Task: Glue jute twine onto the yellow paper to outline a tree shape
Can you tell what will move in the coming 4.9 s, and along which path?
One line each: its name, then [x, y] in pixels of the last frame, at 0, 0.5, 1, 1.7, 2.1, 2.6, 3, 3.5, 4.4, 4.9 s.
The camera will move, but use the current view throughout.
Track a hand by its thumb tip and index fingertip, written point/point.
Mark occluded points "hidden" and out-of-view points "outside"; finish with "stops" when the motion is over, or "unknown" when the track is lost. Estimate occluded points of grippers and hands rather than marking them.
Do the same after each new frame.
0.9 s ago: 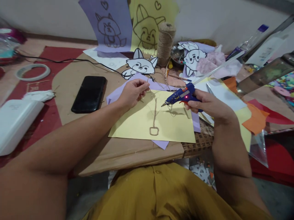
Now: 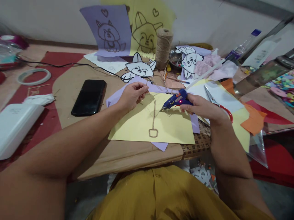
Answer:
blue hot glue gun: [178, 99] [193, 83] [200, 84] [196, 87] stops
strand of jute twine: [149, 91] [149, 91] [153, 91] [158, 102] [158, 114] [156, 115] stops
left hand: [152, 88]/[146, 90] [152, 88]/[146, 90] [155, 88]/[151, 89] [158, 96]/[156, 98] [149, 115]/[150, 118] [150, 122]/[150, 124] [151, 123]/[153, 122] stops
right hand: [178, 107]/[181, 106] [189, 89]/[193, 91] [198, 82]/[202, 81] [161, 103]/[161, 104] [163, 110]/[162, 112] [161, 111]/[160, 113] [161, 110]/[160, 113] [160, 111]/[159, 113] [157, 113]/[158, 113] [157, 112]/[158, 112]

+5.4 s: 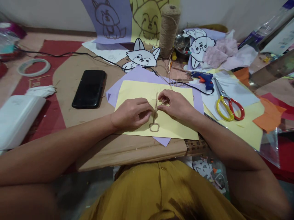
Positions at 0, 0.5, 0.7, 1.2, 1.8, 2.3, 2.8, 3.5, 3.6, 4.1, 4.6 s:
blue hot glue gun: [204, 78] [204, 78] [204, 78] [204, 78] [204, 78] [204, 78] [204, 78] [201, 76] [217, 60] [223, 49] [189, 88]
strand of jute twine: [157, 108] [160, 106] [161, 105] [162, 104] [163, 103] [163, 103] [163, 98] [164, 97] [163, 98] [162, 99] [160, 99]
left hand: [150, 113]/[154, 113] [151, 115]/[157, 113] [152, 115]/[158, 112] [153, 115]/[160, 109] [153, 114]/[160, 108] [155, 111]/[159, 107] [166, 102]/[163, 102] [163, 98]/[161, 100] [160, 99]/[158, 100] stops
right hand: [159, 108]/[160, 102] [162, 103]/[161, 99] [166, 102]/[163, 101] [165, 103]/[163, 102] [168, 102]/[164, 100] [167, 101]/[163, 101] [165, 100]/[162, 96] [203, 82]/[206, 81] [209, 76]/[211, 71] [213, 73]/[213, 64] [190, 100]/[185, 92]

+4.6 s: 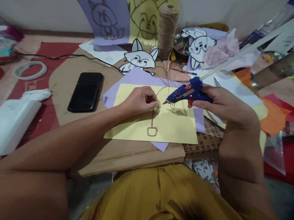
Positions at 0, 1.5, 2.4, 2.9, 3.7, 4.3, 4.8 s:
blue hot glue gun: [187, 92] [180, 95] [182, 94] stops
right hand: [189, 104]/[184, 96] [181, 105]/[177, 98] [183, 105]/[180, 99] [185, 104]/[182, 99] [185, 106]/[181, 99] [183, 106]/[179, 100] [186, 105]/[182, 98]

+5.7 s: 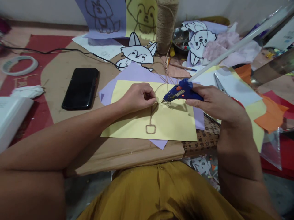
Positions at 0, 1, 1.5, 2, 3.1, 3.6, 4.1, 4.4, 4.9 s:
blue hot glue gun: [181, 90] [178, 92] [179, 91] [181, 90] [182, 90] [215, 61] [214, 71] [208, 77] [208, 77]
right hand: [183, 101]/[180, 96] [180, 102]/[177, 99] [182, 101]/[177, 95] [184, 101]/[180, 96] [185, 101]/[181, 97] [212, 69]/[211, 73] [212, 75]/[217, 71] [172, 88]/[166, 70] [165, 98]/[160, 96]

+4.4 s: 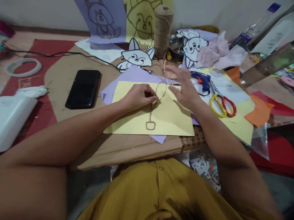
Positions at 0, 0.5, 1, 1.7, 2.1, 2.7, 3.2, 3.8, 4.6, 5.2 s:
left hand: [156, 98]/[155, 98] [150, 102]/[156, 103] [148, 107]/[157, 106] [148, 107]/[158, 104] [149, 106]/[159, 104] [150, 106]/[158, 104] [150, 106]/[160, 103] [149, 107]/[160, 103] [149, 107]/[159, 105] [148, 106]/[158, 105]
right hand: [169, 88]/[164, 71] [163, 97]/[158, 95] [163, 99]/[161, 101] [166, 99]/[165, 106] [164, 99]/[161, 101] [171, 100]/[168, 103] [168, 100]/[166, 102] [167, 103]/[164, 104] [164, 104]/[160, 105] [165, 104]/[162, 105]

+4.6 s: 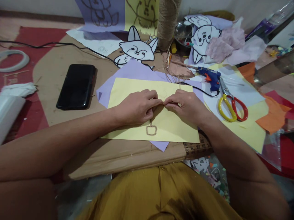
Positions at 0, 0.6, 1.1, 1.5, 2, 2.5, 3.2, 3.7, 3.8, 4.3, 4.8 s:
strand of jute twine: [164, 103] [163, 103] [164, 104] [170, 105] [165, 104] [162, 103] stops
left hand: [150, 108]/[161, 105] [149, 107]/[161, 105] [154, 104]/[160, 103] [168, 114]/[165, 105] [159, 104]/[161, 104] [158, 106]/[160, 105] [155, 104]/[158, 105] stops
right hand: [167, 105]/[163, 107] [168, 105]/[165, 107] [170, 104]/[169, 105] [174, 101]/[169, 93] [174, 102]/[169, 106] [173, 101]/[164, 108] [174, 103]/[163, 107] [173, 104]/[164, 109] [173, 102]/[164, 106] [173, 103]/[163, 107] [172, 103]/[162, 107]

